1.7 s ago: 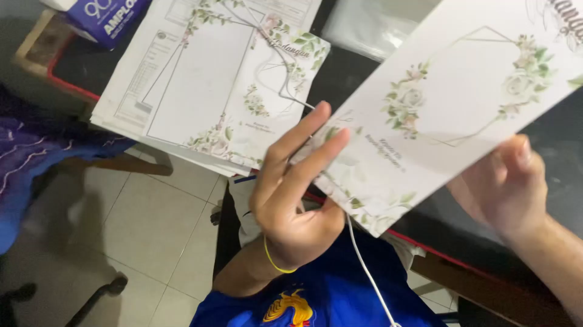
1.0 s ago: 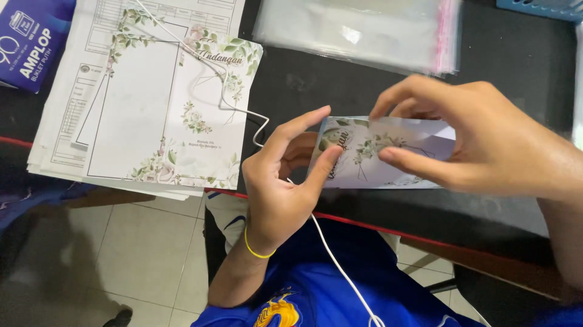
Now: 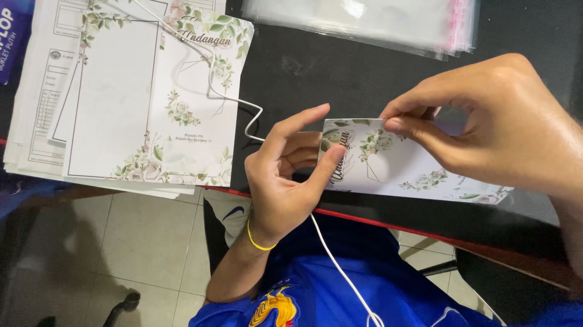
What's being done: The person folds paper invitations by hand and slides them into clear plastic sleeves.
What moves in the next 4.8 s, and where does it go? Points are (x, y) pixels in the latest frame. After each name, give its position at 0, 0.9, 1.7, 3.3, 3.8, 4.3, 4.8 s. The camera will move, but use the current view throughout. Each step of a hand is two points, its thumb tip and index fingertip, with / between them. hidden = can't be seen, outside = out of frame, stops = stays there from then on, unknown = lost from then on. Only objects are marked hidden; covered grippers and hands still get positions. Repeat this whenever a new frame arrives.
white floral invitation card: (410, 161) (445, 124) (440, 125) (439, 125) (437, 125) (437, 124) (402, 134)
left hand: (342, 149)/(322, 112) (345, 150)/(320, 126) (341, 145)/(323, 111) (356, 151)/(336, 102) (358, 156)/(338, 105) (357, 149)/(348, 111) (334, 139)/(345, 104)
right hand: (389, 122)/(390, 125) (532, 68)/(536, 65) (518, 65)/(527, 56) unknown

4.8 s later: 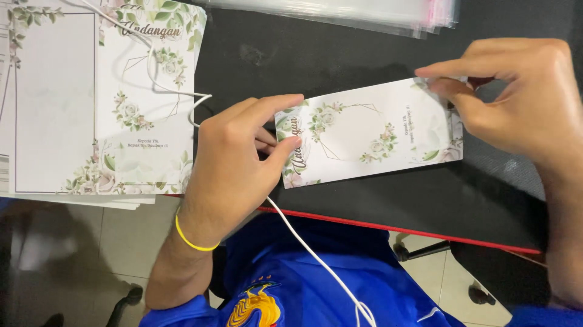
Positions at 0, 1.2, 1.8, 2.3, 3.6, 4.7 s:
white floral invitation card: (369, 132) (354, 137) (349, 138) (351, 144) (356, 126) (341, 138)
left hand: (295, 142)/(301, 103) (295, 150)/(299, 124) (300, 172)/(300, 125) (298, 176)/(315, 136) (315, 164)/(317, 126) (296, 158)/(310, 128)
right hand: (444, 79)/(419, 71) (406, 124)/(406, 101) (367, 140)/(429, 127) (359, 138)/(431, 128) (372, 158)/(406, 104) (309, 181)/(412, 157)

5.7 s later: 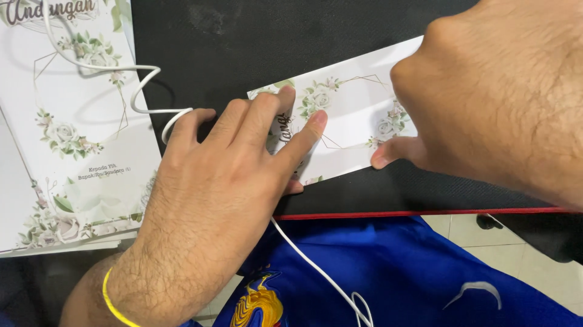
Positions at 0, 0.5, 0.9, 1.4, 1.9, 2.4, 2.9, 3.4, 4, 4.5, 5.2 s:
white floral invitation card: (355, 114) (359, 110) (361, 115) (366, 110) (368, 110) (378, 82) outside outside outside outside outside
left hand: (288, 175)/(316, 114) (283, 172)/(305, 120) (278, 175)/(307, 121) (277, 179)/(309, 120) (289, 169)/(293, 145) (291, 163)/(331, 139) unknown
right hand: (384, 159)/(469, 112) (469, 122)/(430, 57) (475, 125)/(423, 60) (481, 122)/(425, 62) (450, 98)/(437, 33) (417, 69)/outside outside outside outside outside outside

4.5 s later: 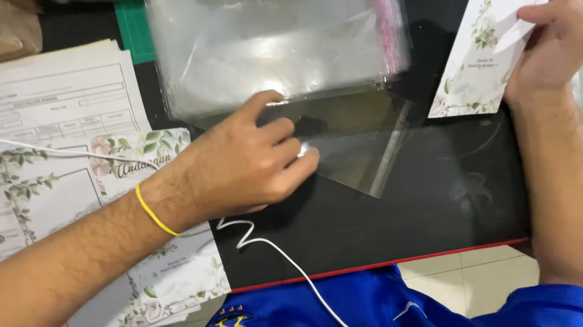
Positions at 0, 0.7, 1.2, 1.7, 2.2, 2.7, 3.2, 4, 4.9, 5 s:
white floral invitation card: (487, 27) (519, 17) (528, 67) (535, 105) (503, 158) (495, 205) (495, 203) (480, 182) (506, 186) (504, 183)
clear plastic sleeve: (305, 132) (310, 129) (309, 127) (328, 146) (323, 143) (335, 147) (326, 139) (324, 151) (334, 164) (332, 165)
left hand: (303, 148)/(292, 163) (390, 175)/(366, 172) (380, 179)/(360, 178) (364, 190)/(356, 199) (338, 192)/(360, 205) (382, 192)/(389, 196) (389, 198)/(390, 201) (415, 209)/(416, 199) (420, 222)/(419, 214) (414, 224)/(417, 213)
right hand: (534, 11)/(544, 26) outside unknown

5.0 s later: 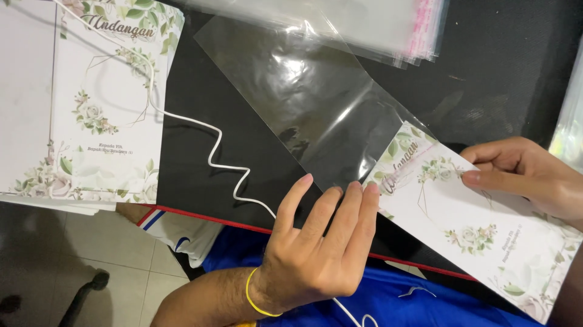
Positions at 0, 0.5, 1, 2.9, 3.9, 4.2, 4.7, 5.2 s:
white floral invitation card: (469, 218) (442, 214) (436, 186) hidden hidden hidden hidden outside
clear plastic sleeve: (305, 102) (320, 104) (327, 108) hidden hidden hidden hidden outside
left hand: (364, 196)/(371, 189) (381, 197)/(381, 194) (385, 207)/(389, 201) unknown
right hand: (461, 178)/(445, 192) (441, 180)/(424, 190) (455, 175)/(426, 149) outside unknown

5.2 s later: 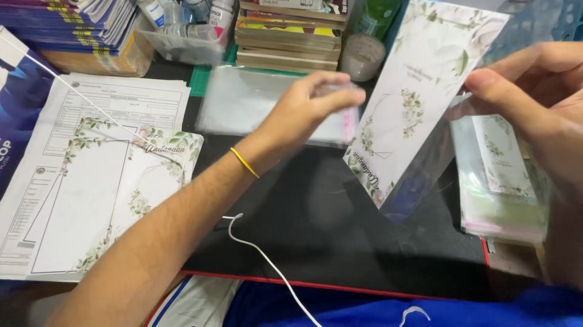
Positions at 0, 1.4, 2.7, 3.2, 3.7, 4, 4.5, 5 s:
white floral invitation card: (419, 95) (547, 149) (518, 120) (505, 96) hidden hidden hidden hidden
clear plastic sleeve: (428, 109) (548, 168) (519, 135) (502, 110) hidden hidden hidden hidden
white floral invitation card: (117, 198) (117, 198) (117, 198) (117, 198) (146, 183) (192, 191) (107, 242) (84, 272)
left hand: (360, 97)/(355, 81) (554, 80)/outside (494, 144)/(488, 107) (369, 139)/(364, 114) (178, 257)/(109, 223) (192, 277)/(148, 249) outside outside
right hand: (467, 74)/(469, 85) (552, 160)/(550, 152) (523, 151)/(525, 143) unknown

